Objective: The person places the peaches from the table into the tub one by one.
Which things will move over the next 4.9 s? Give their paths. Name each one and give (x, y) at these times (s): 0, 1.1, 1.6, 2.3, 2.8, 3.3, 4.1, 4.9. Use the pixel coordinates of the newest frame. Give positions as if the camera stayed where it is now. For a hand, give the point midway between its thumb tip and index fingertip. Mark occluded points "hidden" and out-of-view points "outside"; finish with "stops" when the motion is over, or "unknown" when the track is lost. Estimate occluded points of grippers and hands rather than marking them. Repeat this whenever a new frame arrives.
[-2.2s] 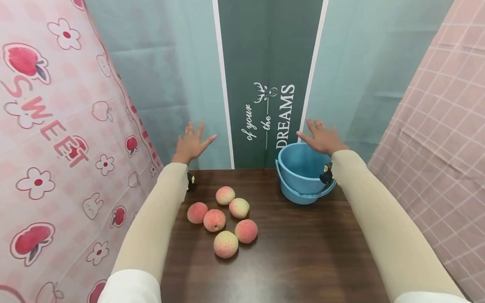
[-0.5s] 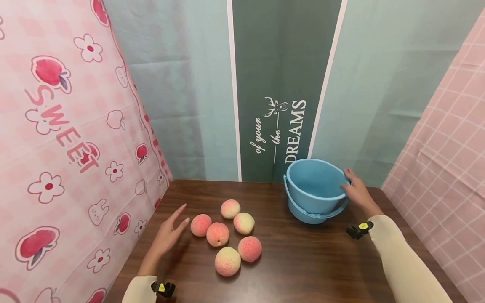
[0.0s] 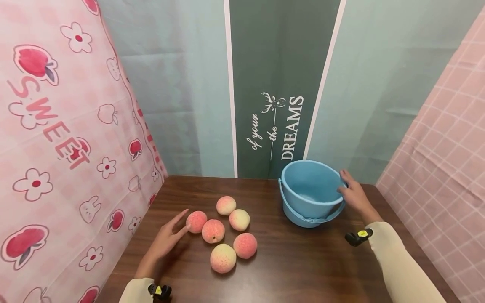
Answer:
blue plastic bucket: (311, 193) (303, 199) (296, 198) (288, 200) (283, 199) stops
pink peach: (196, 221) (196, 221) (196, 221) (196, 221) (194, 214) (198, 204) (224, 181) (246, 179)
left hand: (191, 219) (198, 223) (200, 221) (200, 221) (197, 214) (201, 203) (226, 180) (249, 178)
right hand: (348, 179) (339, 184) (332, 183) (322, 182) (318, 182) (316, 181) stops

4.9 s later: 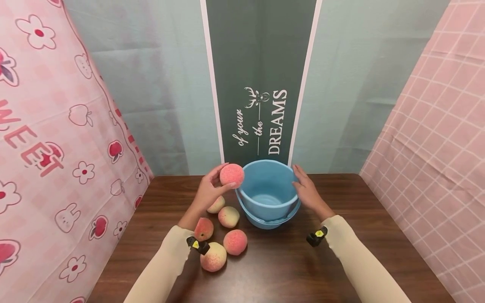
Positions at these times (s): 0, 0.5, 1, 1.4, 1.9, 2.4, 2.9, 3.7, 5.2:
pink peach: (232, 176) (237, 178) (243, 176) (245, 176) (255, 178) (261, 185) (255, 197) stops
left hand: (235, 175) (241, 176) (247, 175) (250, 175) (261, 177) (261, 177) (256, 176) (241, 180) (208, 202)

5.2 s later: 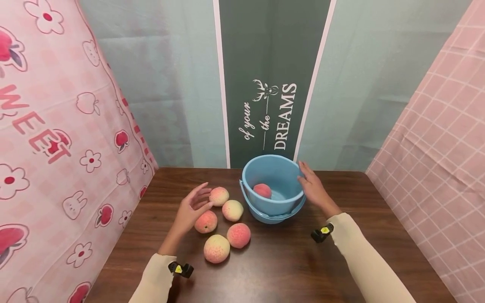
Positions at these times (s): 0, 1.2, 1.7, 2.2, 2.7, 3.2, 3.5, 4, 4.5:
left hand: (213, 195) (202, 210) (206, 215) (208, 220) (209, 221) (209, 221) (209, 221) (209, 219) (210, 215)
right hand: (306, 168) (296, 170) stops

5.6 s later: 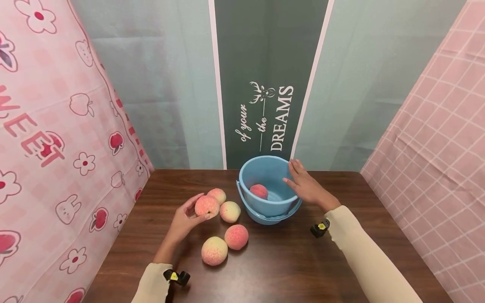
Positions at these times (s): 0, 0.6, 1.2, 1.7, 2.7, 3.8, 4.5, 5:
orange-pink peach with a stem: (207, 207) (210, 202) (214, 198) (218, 196) (229, 192) (234, 188) (238, 187) (241, 186)
left hand: (209, 206) (213, 202) (216, 198) (221, 195) (232, 191) (237, 188) (241, 185) (245, 185)

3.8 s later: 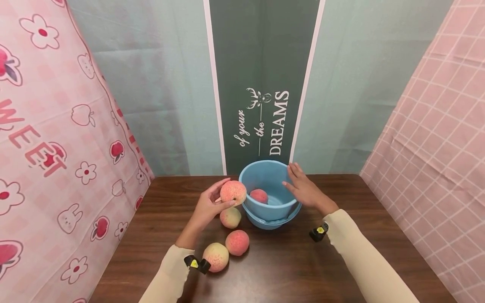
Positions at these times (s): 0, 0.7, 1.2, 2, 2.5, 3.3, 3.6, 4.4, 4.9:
orange-pink peach with a stem: (233, 193) (237, 192) (240, 190) (245, 189) (247, 189) (251, 189) (251, 188) (253, 189) (273, 198)
left hand: (236, 192) (240, 190) (244, 189) (248, 187) (250, 187) (253, 187) stops

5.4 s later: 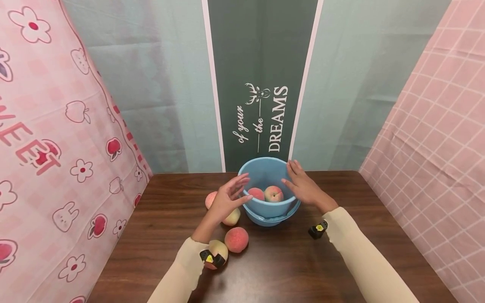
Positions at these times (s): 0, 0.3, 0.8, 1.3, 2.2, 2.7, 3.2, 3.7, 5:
left hand: (253, 187) (250, 189) (245, 193) (236, 201) (227, 220) (227, 226) (228, 233) (229, 238) (226, 245)

